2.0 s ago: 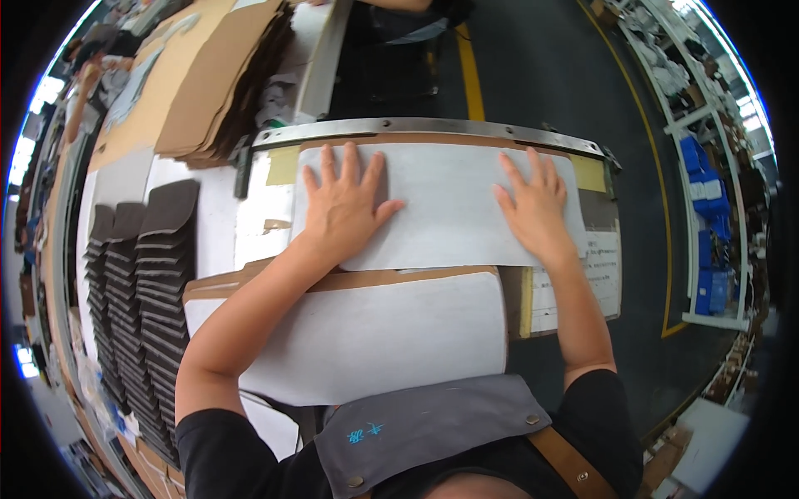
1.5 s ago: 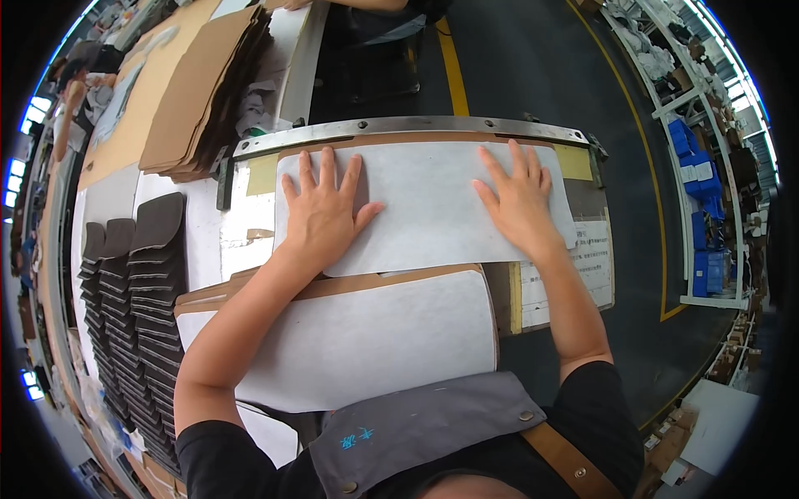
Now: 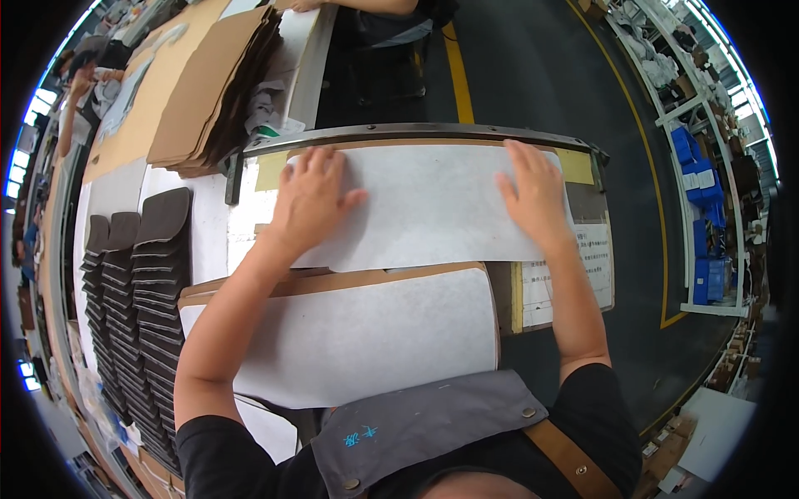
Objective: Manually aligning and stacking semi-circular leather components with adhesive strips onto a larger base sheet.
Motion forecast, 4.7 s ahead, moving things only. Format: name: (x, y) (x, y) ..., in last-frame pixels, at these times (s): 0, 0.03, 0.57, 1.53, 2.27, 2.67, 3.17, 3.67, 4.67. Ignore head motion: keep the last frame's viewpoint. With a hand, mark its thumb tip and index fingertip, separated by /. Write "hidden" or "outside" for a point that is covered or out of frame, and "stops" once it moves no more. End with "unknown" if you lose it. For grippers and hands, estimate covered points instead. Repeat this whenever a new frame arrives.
white-backed brown leather panel: (424, 206) (423, 205) (422, 197) (253, 434) (265, 426) stops
white-backed brown leather panel: (362, 337) (362, 337) (362, 337) (362, 337) (336, 329) (328, 329) (330, 331) (318, 295) (422, 211)
left hand: (359, 192)/(340, 150) (351, 189)/(331, 148) (301, 181)/(284, 176) (248, 484)/(251, 488) (241, 300)/(228, 272) (234, 305)/(225, 286) (200, 307)/(190, 299) (183, 213)/(181, 208) (364, 203)/(366, 166)
right hand: (497, 177)/(507, 144) (505, 173)/(516, 141) (542, 167)/(553, 167) (216, 384)/(227, 377) (312, 296)/(293, 260) (311, 292)/(288, 265) (433, 264)/(433, 254) (460, 269)/(450, 233) (486, 185)/(480, 158)

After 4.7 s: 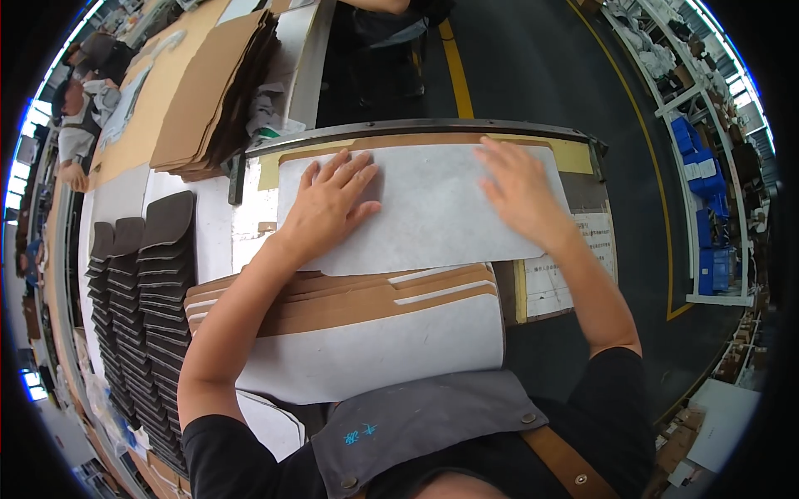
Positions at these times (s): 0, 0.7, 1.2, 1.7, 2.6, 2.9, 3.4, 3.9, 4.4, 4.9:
left hand: (367, 199)/(367, 162) (362, 199)/(351, 158) (360, 199)/(347, 158) (353, 199)/(344, 157) (363, 200)/(338, 157) (364, 201)/(337, 158) (360, 202)/(339, 156) (353, 202)/(327, 158) (357, 202)/(331, 158) (357, 204)/(333, 162)
right hand: (487, 178)/(481, 151) (472, 186)/(472, 152) (482, 188)/(485, 154) (478, 186)/(483, 152) (497, 177)/(499, 146) (498, 177)/(500, 146) (496, 179)/(499, 147) (492, 179)/(496, 147) (494, 180)/(500, 150) (492, 181)/(492, 149)

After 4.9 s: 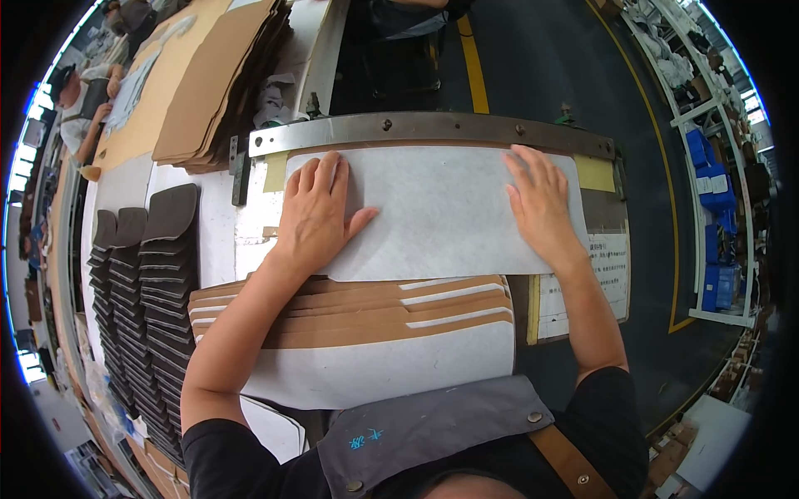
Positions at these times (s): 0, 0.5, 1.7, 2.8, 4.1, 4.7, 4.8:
white-backed brown leather panel: (432, 212) (429, 207) (325, 269) (352, 337) (277, 412) stops
left hand: (367, 209)/(343, 163) (319, 188)/(289, 148) (174, 382)/(179, 375) (262, 381)/(259, 376) (231, 449)/(222, 444) (226, 356)/(211, 338) (236, 352)/(216, 331)
right hand: (509, 191)/(511, 157) (534, 182)/(561, 147) (571, 139)/(555, 115) (330, 239)/(334, 221) (219, 352)/(223, 341) (358, 295)/(348, 278) (377, 300)/(366, 279)

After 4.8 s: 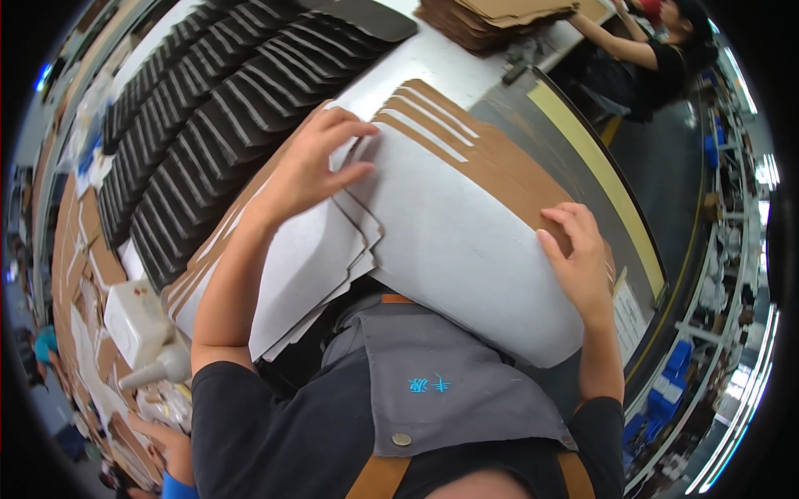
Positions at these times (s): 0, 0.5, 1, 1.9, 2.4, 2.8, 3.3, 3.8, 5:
white-backed brown leather panel: (459, 243) (467, 255) (470, 259) (551, 271) (550, 278) (541, 283) (562, 285) (586, 233) (579, 219)
stack of white-backed leather panels: (472, 227) (476, 233) (477, 235) (551, 258) (552, 262) (544, 266) (528, 291) stops
left hand: (361, 166)/(369, 130) (413, 183)/(426, 153) (368, 149)/(361, 118) (535, 181)/(556, 146) (547, 214)/(560, 191) (545, 210)/(550, 190) (557, 205)/(562, 195) (581, 165)/(592, 147) (572, 196)/(581, 169)
right hand: (545, 233)/(551, 213) (523, 232)/(540, 212) (591, 291)/(604, 281) (615, 300)/(638, 285) (600, 293)/(620, 272) (593, 287)/(609, 265) (614, 308)/(622, 305) (636, 239)/(642, 231) (601, 243)/(611, 225)

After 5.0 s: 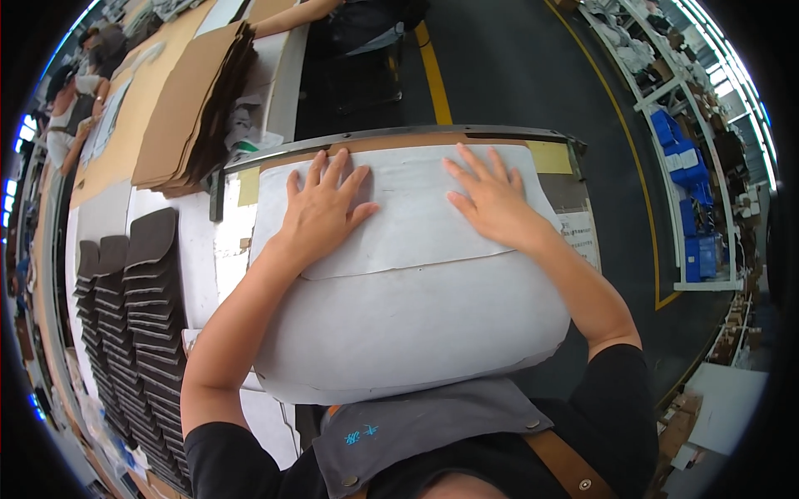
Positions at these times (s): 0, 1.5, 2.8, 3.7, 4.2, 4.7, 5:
white-backed brown leather panel: (406, 210) (406, 216) (410, 219) (404, 209) (283, 227) (262, 431) (268, 421)
left hand: (374, 206)/(362, 168) (374, 214)/(364, 175) (379, 220)/(366, 180) (277, 211)/(255, 170) (130, 273)/(126, 251) (246, 493)/(238, 487) (230, 350)/(221, 335)
right hand: (453, 198)/(450, 166) (459, 204)/(456, 168) (460, 208)/(458, 172) (537, 189)/(550, 152) (518, 106)/(508, 99) (255, 371)/(247, 366) (365, 281)/(347, 253)

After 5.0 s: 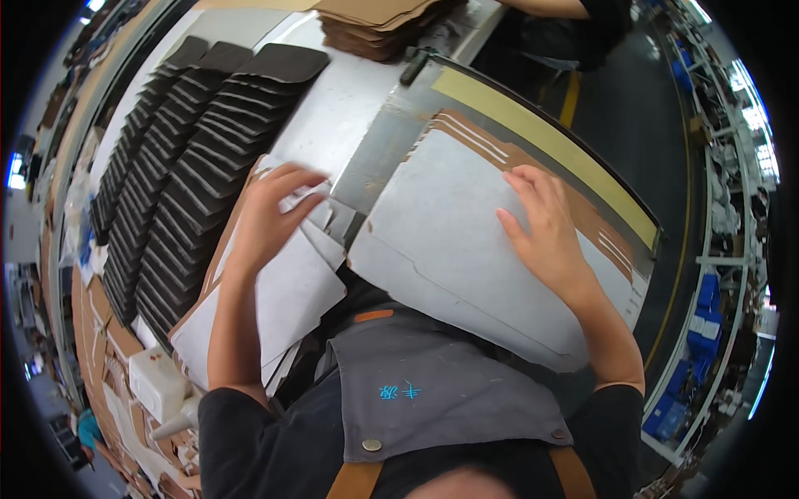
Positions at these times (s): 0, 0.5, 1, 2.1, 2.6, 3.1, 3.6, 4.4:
white-backed brown leather panel: (474, 247) (503, 249) (511, 250) (559, 261) (587, 241) (561, 189) stops
left hand: (320, 197)/(322, 177) (441, 166)/(436, 144) (446, 145)/(443, 137) (441, 188)/(460, 182) (446, 102)/(441, 92) (494, 121)/(511, 92) (527, 176)/(534, 145) (522, 177)/(529, 144)
right hand: (503, 216)/(505, 185) (511, 219)/(524, 188) (511, 203)/(518, 177) (576, 252)/(589, 208) (639, 287)/(645, 282) (606, 197)/(611, 176) (568, 202)/(574, 178) (564, 207)/(580, 182)

